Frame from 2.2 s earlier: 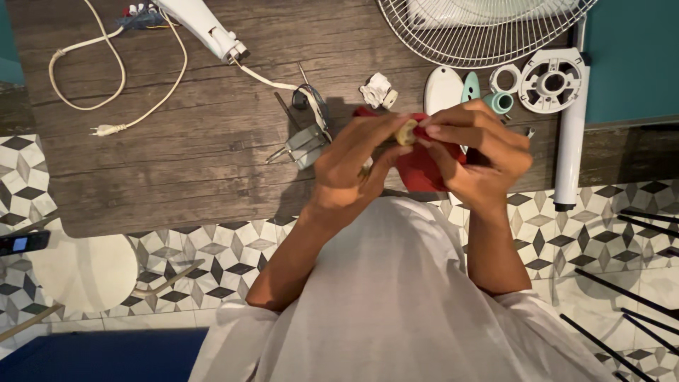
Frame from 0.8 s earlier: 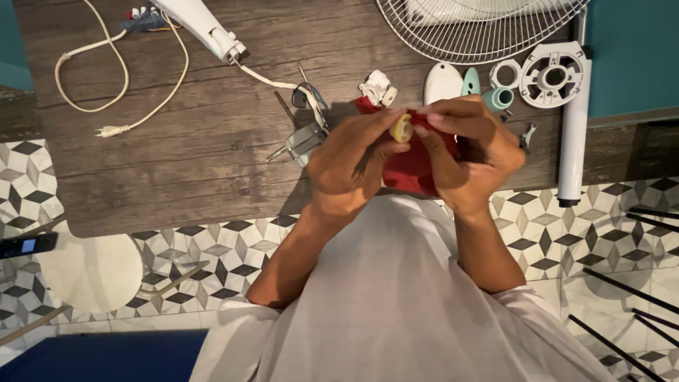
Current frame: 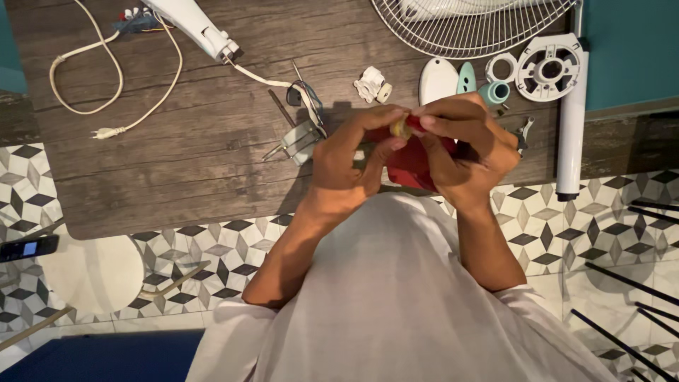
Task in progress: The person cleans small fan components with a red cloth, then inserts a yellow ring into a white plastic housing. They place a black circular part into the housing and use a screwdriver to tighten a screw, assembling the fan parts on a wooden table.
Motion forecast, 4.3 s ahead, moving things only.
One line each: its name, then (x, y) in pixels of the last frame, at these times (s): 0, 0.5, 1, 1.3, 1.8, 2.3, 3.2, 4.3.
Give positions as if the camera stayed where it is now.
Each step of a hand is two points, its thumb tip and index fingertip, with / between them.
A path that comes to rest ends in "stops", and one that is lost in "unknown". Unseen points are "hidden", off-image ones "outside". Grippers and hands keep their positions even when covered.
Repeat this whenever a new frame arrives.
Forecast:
red cloth: (411, 159) (404, 152) (400, 161) (398, 155) (399, 156) (393, 149) (396, 166) (396, 166)
small yellow ring gear: (399, 127) (398, 127) (390, 127) (393, 131) (393, 138) (365, 133) (406, 127) (404, 123)
left hand: (398, 140)/(396, 107) (398, 136)/(400, 104) (390, 132)/(393, 104) (389, 125)/(402, 105) (387, 129)/(400, 116) (371, 145)/(365, 112) (388, 144)/(383, 97) (365, 87)/(362, 77)
right hand: (420, 124)/(427, 120) (422, 124)/(420, 122) (417, 127)/(417, 124) (409, 127)/(414, 134) (405, 129)/(412, 138) (399, 123)/(401, 112) (403, 132)/(398, 127) (398, 132)/(405, 115)

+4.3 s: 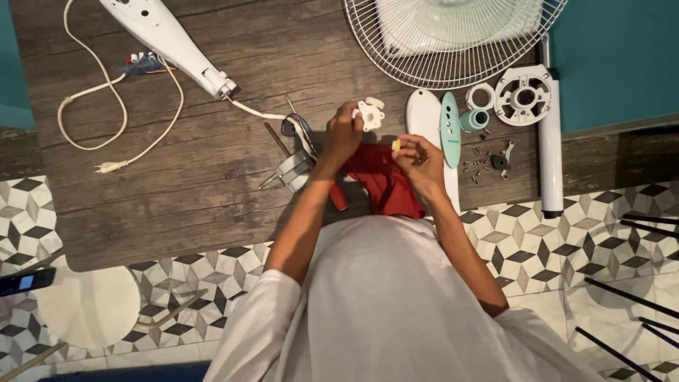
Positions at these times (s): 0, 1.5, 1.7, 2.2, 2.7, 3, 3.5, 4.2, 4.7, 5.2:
small yellow ring gear: (397, 145) (393, 145) (389, 144) (393, 138) (390, 140) (388, 142) (385, 144) (375, 143) stops
white plastic gear housing: (369, 115) (378, 135) (374, 134) (378, 133) (377, 138) (373, 139) (374, 144) stops
left hand: (359, 116)/(356, 107) (373, 151)/(370, 128) (369, 147)/(368, 127) (373, 147)/(366, 116) (375, 157)/(366, 120) (373, 157)/(362, 123) (375, 161)/(366, 128) stops
right hand: (392, 155)/(397, 138) (393, 157)/(393, 138) (386, 157)/(387, 140) (392, 145)/(391, 142) (396, 133)/(387, 148) (395, 134)/(390, 149) (384, 155)/(388, 133) (379, 156)/(380, 133) (378, 154)/(380, 135) (388, 151)/(379, 132)

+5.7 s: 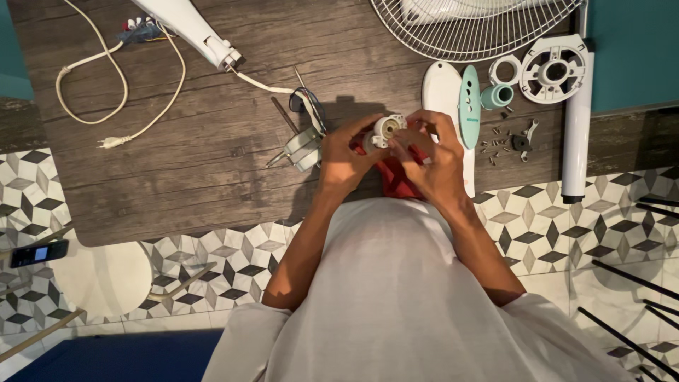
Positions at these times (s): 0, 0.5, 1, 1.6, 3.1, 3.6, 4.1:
small yellow ring gear: (390, 127) (391, 130) (392, 128) hidden hidden (401, 138) (373, 137)
white plastic gear housing: (387, 131) (387, 133) (385, 130) (391, 134) (370, 130) (361, 132) (360, 139)
left hand: (391, 150)/(378, 114) (390, 152)/(379, 116) (388, 147)/(377, 112) (387, 146)/(396, 120) (371, 151)/(374, 120) (367, 149)/(365, 114) (376, 157)/(369, 120)
right hand: (392, 143)/(396, 131) (394, 146)/(393, 130) (394, 145)/(396, 131) (405, 126)/(389, 121) (402, 120)/(387, 115) (400, 138)/(397, 123) (383, 145)/(376, 130)

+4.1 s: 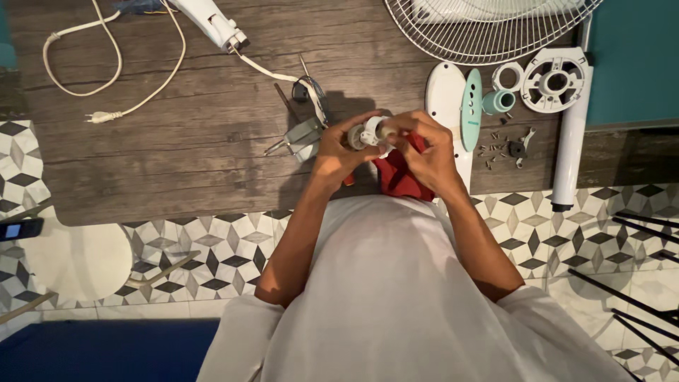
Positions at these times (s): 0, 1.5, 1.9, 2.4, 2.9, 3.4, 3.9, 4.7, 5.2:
small yellow ring gear: (384, 131) hidden hidden hidden hidden hidden (406, 170) (454, 177) (457, 169)
white plastic gear housing: (370, 132) (289, 180) (264, 155) (260, 169) (267, 181) (315, 179) (403, 174) (451, 183) (450, 175)
left hand: (384, 151)/(380, 114) (288, 184)/(286, 171) (258, 160)/(258, 149) (250, 165)/(258, 145) (268, 176)/(269, 151) (314, 174)/(317, 155) (396, 166)/(410, 153) (451, 198)/(451, 166) (457, 194)/(456, 159)
right hand: (392, 140)/(388, 124) (305, 188)/(280, 161) (281, 167)/(272, 150) (261, 202)/(274, 181) (251, 217)/(272, 183) (306, 203)/(340, 173) (400, 196)/(418, 163) (453, 198)/(469, 167) (492, 157)/(505, 145)

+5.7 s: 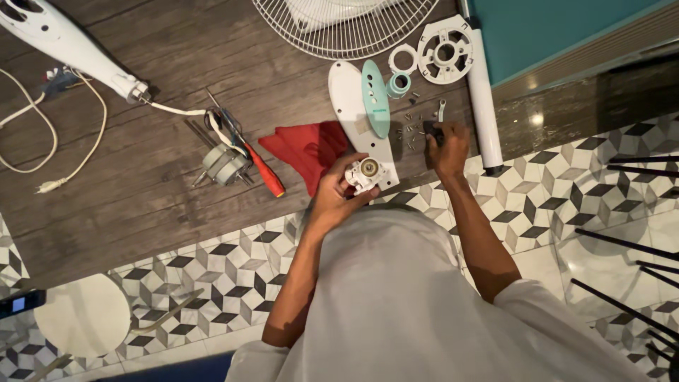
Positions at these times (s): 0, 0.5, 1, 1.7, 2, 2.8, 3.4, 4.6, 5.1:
white plastic gear housing: (364, 173) (365, 175) (362, 177) (365, 179) (368, 179) (369, 185) (362, 186) (366, 184) (363, 190)
black circular cover: (435, 133) (402, 146) (367, 166) (368, 172) (370, 171) (369, 178) (365, 181) (370, 180) (367, 186)
left hand: (377, 194)/(367, 156) (377, 194)/(367, 158) (373, 195)/(361, 158) (378, 197)/(366, 159) (381, 197)/(370, 161) (369, 184)/(374, 167) (364, 185)/(369, 171) (367, 184)/(372, 168) (366, 191)/(368, 174)
right hand: (429, 137)/(437, 125) (401, 162)/(403, 135) (380, 165)/(383, 158) (380, 172)/(385, 167) (384, 171)/(390, 168) (382, 180)/(386, 174) (424, 155)/(425, 150) (418, 152)/(422, 146) (420, 151)/(423, 146)

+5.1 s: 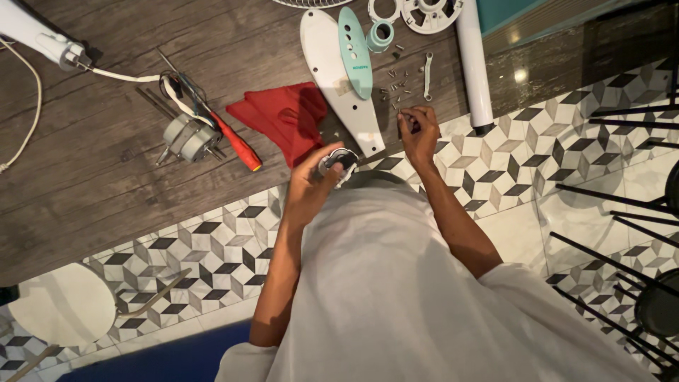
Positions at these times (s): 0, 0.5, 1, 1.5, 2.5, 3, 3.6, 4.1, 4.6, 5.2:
white plastic gear housing: (338, 166) (340, 169) (339, 171) (340, 173) (337, 170) (318, 153) (318, 118) (314, 118) (315, 121) (305, 119)
black circular cover: (342, 160) (343, 164) (342, 166) (343, 167) (339, 165) (320, 147) (321, 111) (316, 112) (316, 116) (306, 112)
left hand: (341, 166)/(342, 147) (341, 171)/(341, 151) (341, 172)/(342, 152) (342, 172)/(342, 152) (339, 171)/(338, 151) (319, 152)/(319, 133) (318, 117)/(324, 99) (315, 119)/(323, 104) (313, 123)/(322, 107) (303, 117)/(310, 102)
right hand: (399, 117)/(403, 111) (399, 116)/(403, 110) (398, 117)/(402, 110) (410, 103)/(408, 96) (410, 102)/(407, 94) (392, 115)/(397, 107) (384, 126)/(392, 116) (392, 121)/(392, 112) (396, 103)/(397, 97) (393, 98)/(394, 91)

